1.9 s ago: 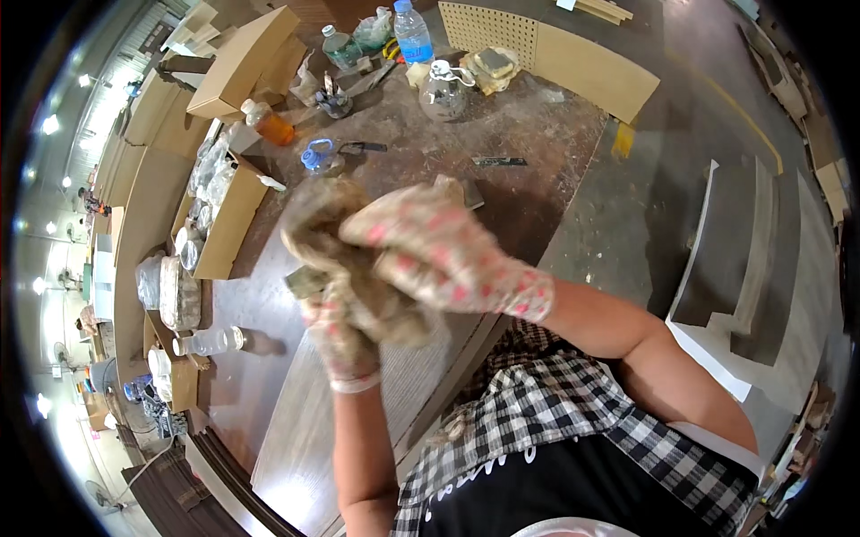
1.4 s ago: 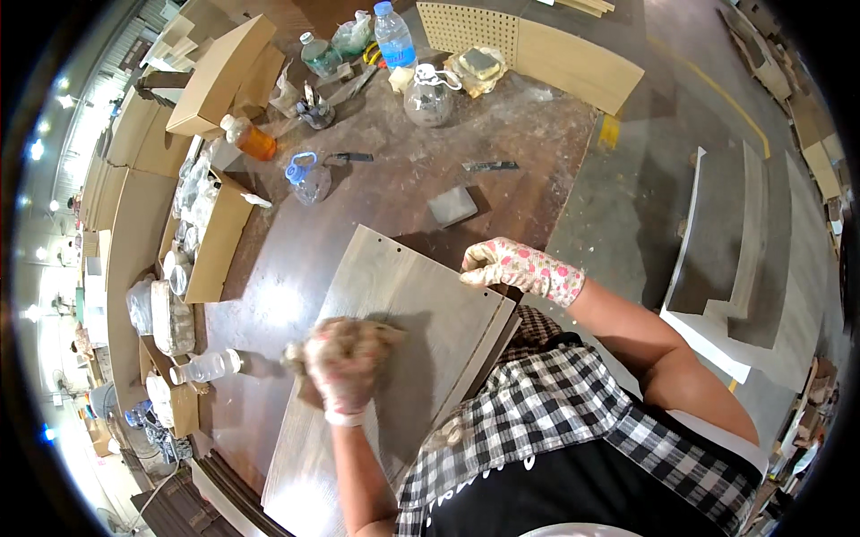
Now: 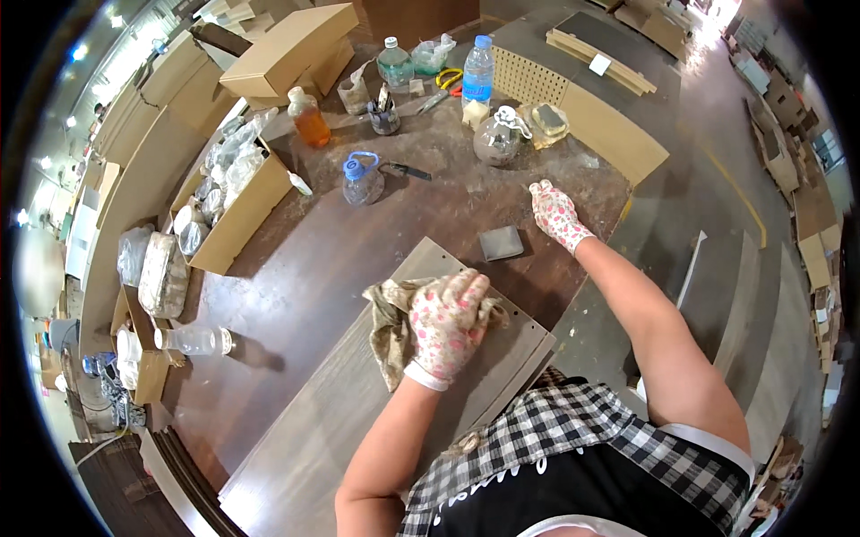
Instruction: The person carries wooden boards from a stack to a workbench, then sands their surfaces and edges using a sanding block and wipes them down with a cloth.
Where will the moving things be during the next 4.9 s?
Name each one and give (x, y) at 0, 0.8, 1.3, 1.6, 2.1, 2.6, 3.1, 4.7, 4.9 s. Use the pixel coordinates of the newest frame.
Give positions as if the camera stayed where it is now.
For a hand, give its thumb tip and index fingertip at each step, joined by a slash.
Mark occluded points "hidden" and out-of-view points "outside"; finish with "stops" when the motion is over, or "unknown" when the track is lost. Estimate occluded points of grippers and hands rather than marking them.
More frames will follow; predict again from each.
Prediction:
stained beige cloth: (400, 320) (335, 351) (325, 363) (327, 353) (322, 355) stops
thin dark scraper blade: (532, 189) hidden hidden hidden hidden hidden (524, 395) hidden hidden
left hand: (481, 306)/(482, 280) (376, 292)/(370, 299) (377, 300)/(370, 307) (377, 296)/(369, 301) (372, 296)/(364, 304) (367, 289)/(359, 303) (361, 286)/(355, 301) (357, 287)/(352, 310) (363, 287)/(359, 307)
right hand: (539, 205)/(536, 196) (442, 272)/(408, 273) (465, 296)/(429, 303) (428, 266)/(395, 268) (440, 273)/(405, 276) (486, 313)/(452, 324) (531, 363)/(511, 380) (507, 352)/(479, 356) (429, 286)/(407, 286)

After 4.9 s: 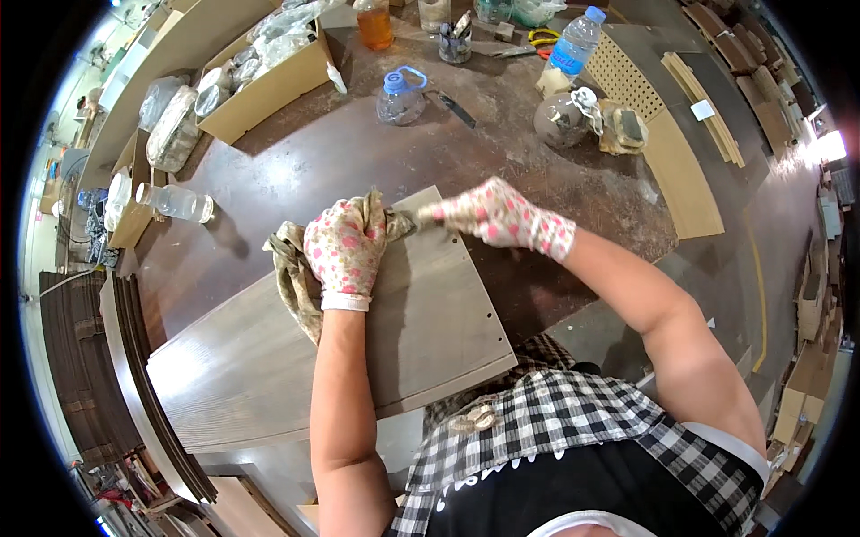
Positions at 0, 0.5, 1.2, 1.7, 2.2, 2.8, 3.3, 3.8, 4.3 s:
stained beige cloth: (301, 260) (299, 259) (297, 249) (295, 252) (298, 253) (346, 248) (344, 245) stops
thin dark scraper blade: hidden hidden (496, 297) (487, 301) hidden hidden (476, 304) hidden hidden
left hand: (376, 199)/(363, 218) (369, 199)/(355, 217) (366, 195)/(348, 206) (368, 195)/(346, 208) (369, 194)/(352, 210) (453, 204)/(435, 177) (440, 196)/(426, 183) stops
right hand: (447, 224)/(423, 214) (484, 289)/(451, 279) (490, 322)/(490, 294) (509, 304)/(490, 285) (504, 309)/(471, 307) (505, 313)/(481, 302) (506, 320)/(468, 300) (522, 354)/(487, 359) (519, 341)/(486, 347)

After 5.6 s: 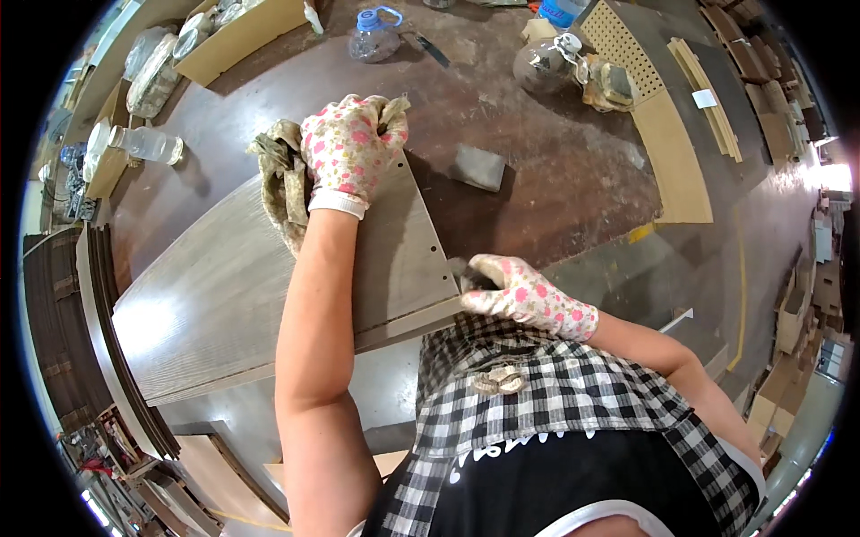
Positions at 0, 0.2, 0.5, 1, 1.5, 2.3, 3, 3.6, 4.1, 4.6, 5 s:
stained beige cloth: (289, 172) (288, 175) (290, 172) (288, 174) (286, 172) (245, 207) (244, 214) stops
thin dark scraper blade: (466, 273) (449, 246) hidden hidden hidden (449, 227) (421, 149) (439, 255) (426, 201) (413, 150) hidden
left hand: (396, 120)/(382, 114) (396, 121)/(382, 117) (397, 120)/(383, 113) (395, 119)/(380, 115) (394, 118)/(379, 111) (324, 133)/(314, 133) (322, 147)/(312, 145) (322, 152)/(311, 154) (324, 155)/(315, 156) stops
right hand: (464, 289)/(464, 278) (467, 251)/(459, 240) (465, 249)/(443, 236) (484, 290)/(458, 281) (496, 330)/(470, 324) (432, 261)/(443, 233) (409, 174)/(421, 183) (458, 248)/(461, 244) (439, 222)/(452, 222) (426, 156)/(434, 156) (411, 125)/(422, 126)

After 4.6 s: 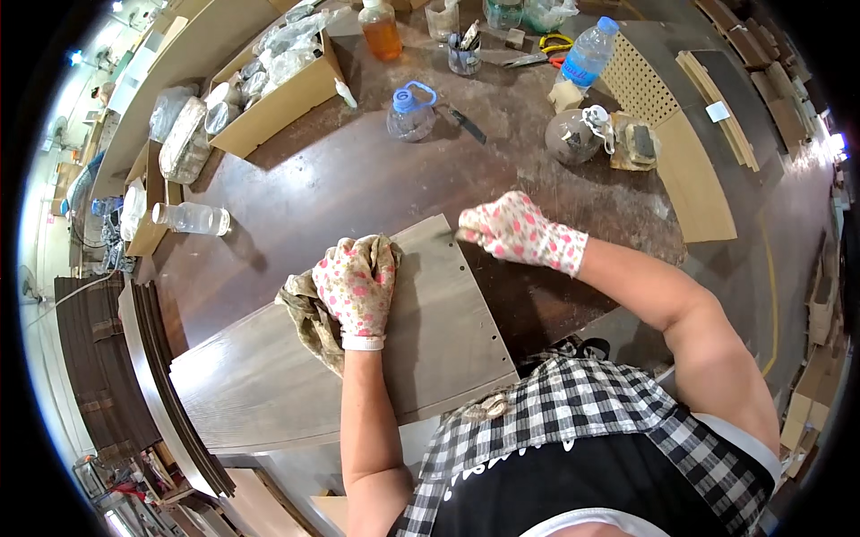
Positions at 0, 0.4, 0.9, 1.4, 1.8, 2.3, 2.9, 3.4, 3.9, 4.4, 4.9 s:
stained beige cloth: (313, 306) (313, 308) (312, 305) (310, 306) (310, 299) (307, 302) (306, 304) (381, 359) (401, 361) (410, 346) (297, 323)
thin dark scraper blade: (460, 238) hidden hidden hidden hidden hidden (520, 331) (471, 264) (470, 257) (521, 249) (565, 242)
grey square sanding block: (519, 247) (519, 247) (519, 247) (519, 247) (519, 247) (519, 247) (519, 247) (519, 247) (519, 247) (519, 247) (504, 336)
left hand: (383, 250)/(374, 245) (384, 251)/(373, 247) (380, 244)/(369, 247) (377, 237)/(366, 242) (375, 233)/(363, 238) (367, 235)/(354, 238) (371, 234)/(354, 233) (468, 334)/(467, 299) (488, 384)/(501, 349) (504, 368)/(522, 344) (351, 260)/(342, 247)
right hand: (472, 243)/(479, 241) (456, 214)/(466, 213) (498, 310)/(463, 307) (497, 300)/(459, 305) (458, 259)/(433, 249) (442, 240)/(422, 229) (507, 344)/(503, 324) (458, 275)/(459, 258) (460, 264)/(462, 266) (554, 237)/(551, 205) (506, 340)/(484, 302)

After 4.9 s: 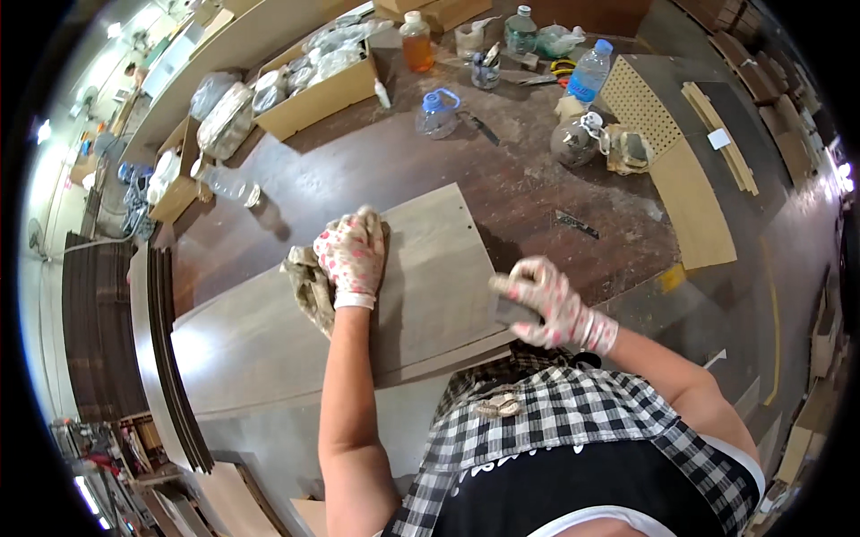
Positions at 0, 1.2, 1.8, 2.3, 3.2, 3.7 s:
stained beige cloth: (313, 278) (319, 271) (320, 263) (325, 263) (303, 342) (293, 387)
grey wood-grain board with drilled holes: (343, 306) (343, 306) (343, 306) (343, 306) (318, 319) (329, 305)
grey square sanding block: (516, 307) (548, 352) (544, 317) (562, 288) (489, 227) (498, 225)
left hand: (376, 225)/(369, 213) (378, 216)/(369, 212) (383, 211)/(374, 206) (395, 218)/(392, 202) (352, 416)/(329, 387) (277, 337)/(265, 317)
right hand: (517, 315)/(499, 271) (540, 352)/(531, 316) (541, 326)/(550, 287) (552, 297)/(565, 262) (490, 234)/(481, 194) (495, 232)/(491, 193)

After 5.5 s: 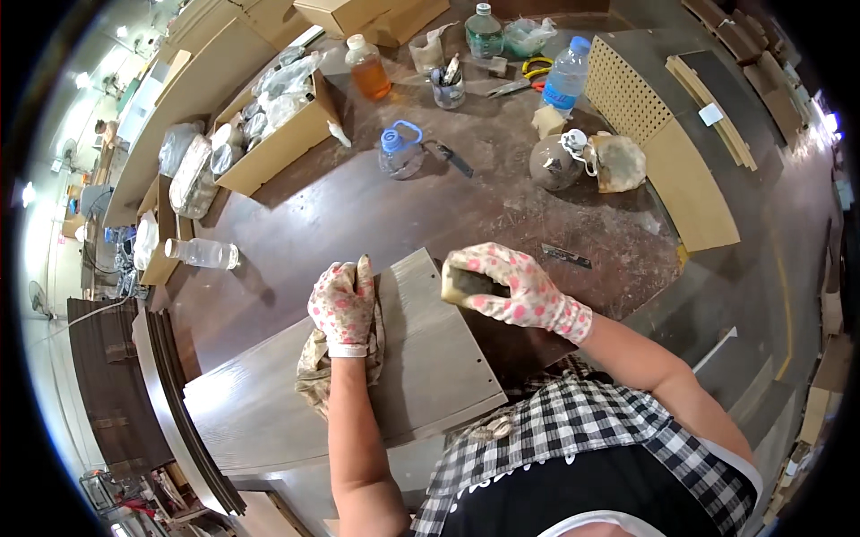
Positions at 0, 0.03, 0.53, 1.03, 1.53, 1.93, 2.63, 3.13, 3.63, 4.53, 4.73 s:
stained beige cloth: (333, 360) (334, 358) (336, 359) (334, 357) (335, 345) (334, 341) (330, 335) (333, 331) (331, 335) (339, 384) (337, 382)
dark sponge with yellowish edge: (466, 282) (460, 278) (440, 216) (475, 283) (486, 308) (495, 341) (526, 405) (529, 404) (507, 376) (547, 372) (514, 362)
left hand: (362, 260)/(354, 276) (363, 260)/(355, 276) (370, 256)/(363, 274) (368, 253)/(361, 271) (365, 248)/(360, 257) (363, 246)/(357, 255) (360, 244)/(355, 254) (364, 240)/(356, 247) (362, 244)/(355, 253) (353, 353)/(337, 321) (352, 350)/(340, 319)
right hand: (471, 296)/(460, 254) (463, 293)/(451, 251) (441, 232)/(432, 198) (480, 302)/(472, 261) (489, 327)/(480, 288) (499, 352)/(487, 316) (528, 410)/(513, 383) (534, 418)/(524, 383) (516, 387)/(502, 360) (538, 387)/(542, 351) (515, 372)/(510, 336)

